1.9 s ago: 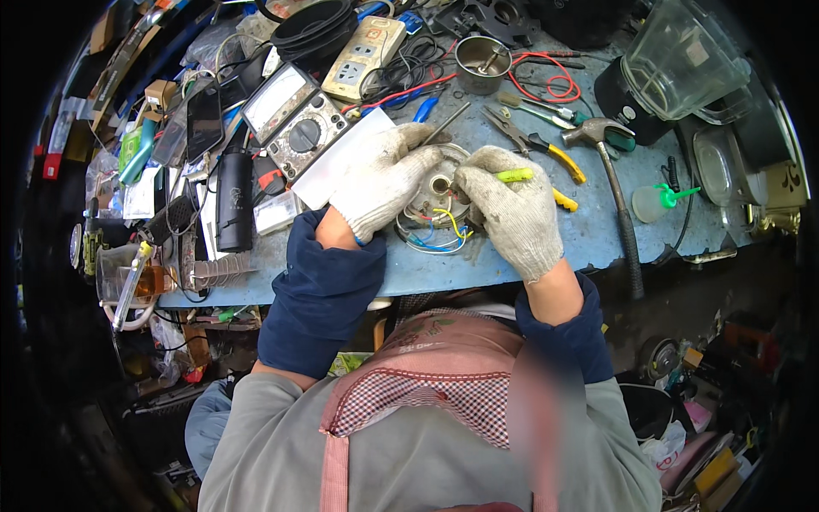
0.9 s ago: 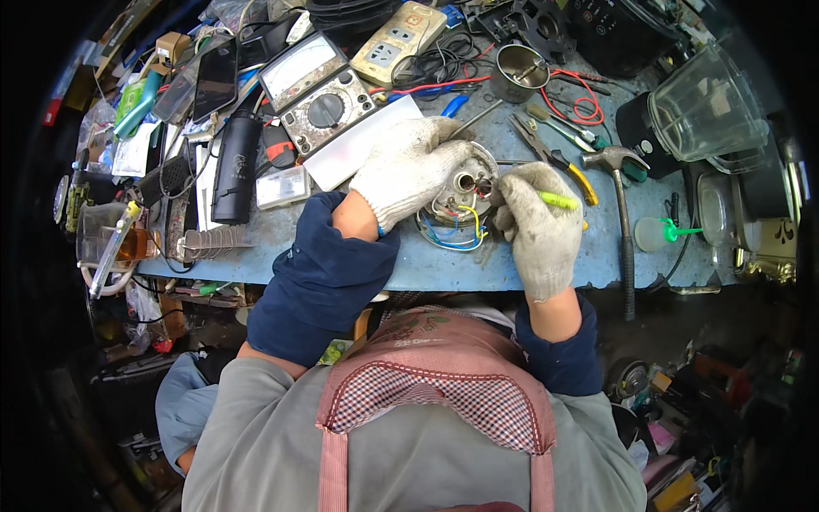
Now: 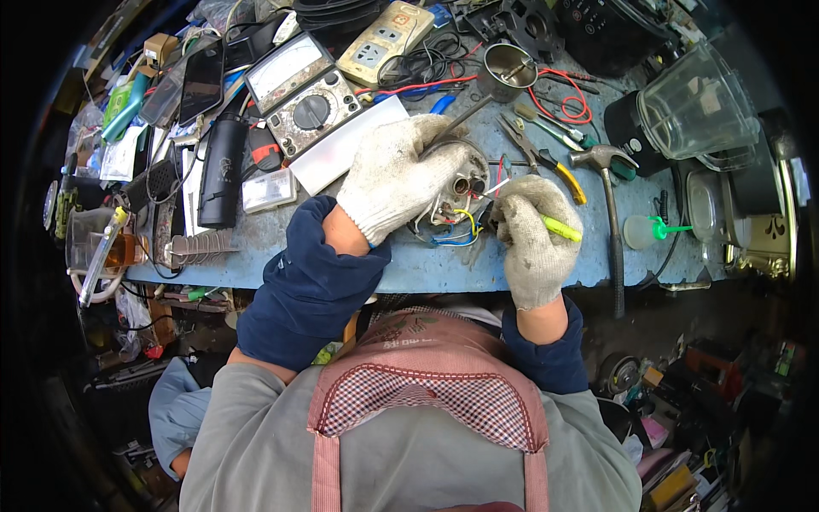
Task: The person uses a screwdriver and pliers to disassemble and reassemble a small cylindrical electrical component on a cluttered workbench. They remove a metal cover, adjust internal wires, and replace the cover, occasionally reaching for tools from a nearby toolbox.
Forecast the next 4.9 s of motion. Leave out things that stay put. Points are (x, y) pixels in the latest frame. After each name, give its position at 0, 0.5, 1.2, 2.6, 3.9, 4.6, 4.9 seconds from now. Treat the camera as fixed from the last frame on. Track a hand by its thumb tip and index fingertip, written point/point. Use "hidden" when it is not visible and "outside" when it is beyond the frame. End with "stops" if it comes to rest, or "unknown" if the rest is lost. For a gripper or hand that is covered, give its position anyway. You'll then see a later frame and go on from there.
round metal electrical component with wires: (457, 189) (458, 193) (451, 194) (448, 177) (462, 172) stops
small lime-green screwdriver: (544, 221) (537, 213) (518, 211) (567, 200) (545, 190) stops
thin dark metal file: (456, 122) (458, 132) (448, 124) (434, 112) stops
left hand: (456, 158)/(454, 131) (460, 161)/(459, 139) (454, 160)/(455, 149) (439, 132)/(446, 117) (435, 131)/(446, 130) stops
right hand: (501, 202)/(498, 197) (497, 193)/(490, 194) (478, 202)/(475, 198) (541, 171)/(531, 172) (516, 170)/(515, 153) stops

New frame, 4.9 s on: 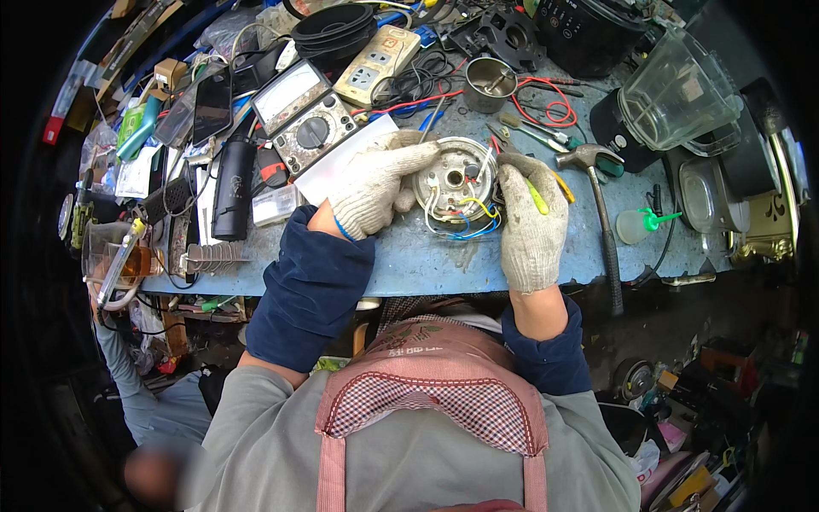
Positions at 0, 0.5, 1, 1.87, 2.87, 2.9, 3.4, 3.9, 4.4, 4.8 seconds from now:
round metal electrical component with wires: (456, 182) (454, 184) (444, 161) (448, 165) stops
small lime-green screwdriver: (530, 189) (530, 190) (550, 231) (481, 218) (506, 212) (513, 207) (503, 202) (518, 200) (500, 203) (509, 205)
thin dark metal file: (429, 125) (429, 126) (402, 112) (411, 115) (420, 120) (420, 120) (416, 116) (417, 117) (421, 117) (427, 120)
left hand: (430, 147)/(441, 147) (428, 146)/(439, 146) (415, 136)/(426, 132) (430, 143)/(430, 135) (440, 154)/(441, 138) (440, 154)/(441, 137) (438, 143)/(434, 132) (434, 151)/(431, 137) (441, 143)/(436, 135) (444, 154)/(442, 138)
right hand: (505, 171)/(499, 159) (502, 174)/(498, 159) (516, 192)/(523, 167) (458, 196)/(469, 197) (474, 188)/(483, 195) (477, 184)/(487, 191) (471, 187)/(478, 186) (482, 186)/(487, 187) (470, 188)/(478, 188) (473, 184)/(485, 193)

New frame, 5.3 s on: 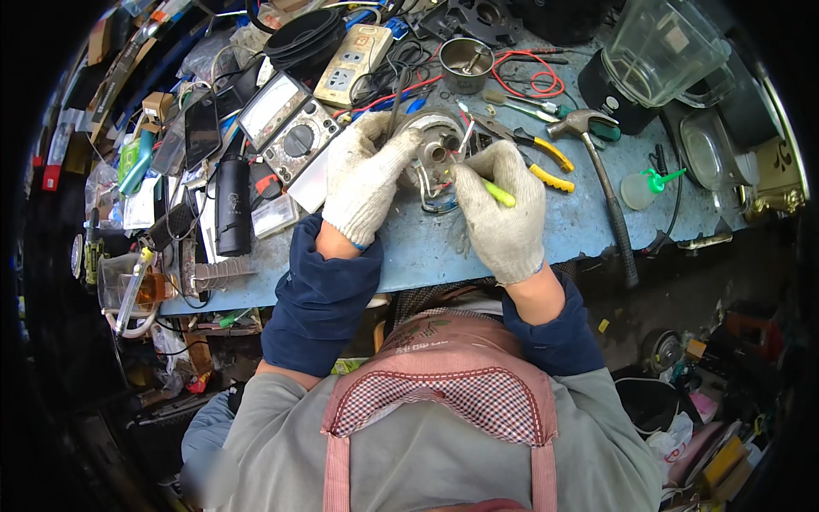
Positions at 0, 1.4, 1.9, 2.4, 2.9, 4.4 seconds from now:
round metal electrical component with wires: (435, 152) (434, 160) (439, 158) (451, 183) (463, 177) (459, 178)
small lime-green screwdriver: (488, 187) (544, 164) (541, 170) (527, 159) stops
thin dark metal file: (394, 109) (400, 99) (393, 111) (384, 126) (414, 122) (422, 124)
left hand: (414, 131)/(416, 123) (401, 124)/(410, 122) (412, 145)/(420, 127) (409, 133)/(407, 120) (430, 151)/(430, 136) (431, 157)/(428, 143)
right hand: (455, 169)/(463, 168) (516, 144)/(512, 148) (509, 138)/(494, 132) (499, 162)/(496, 137) (509, 158)/(507, 131) (504, 155)/(503, 133)

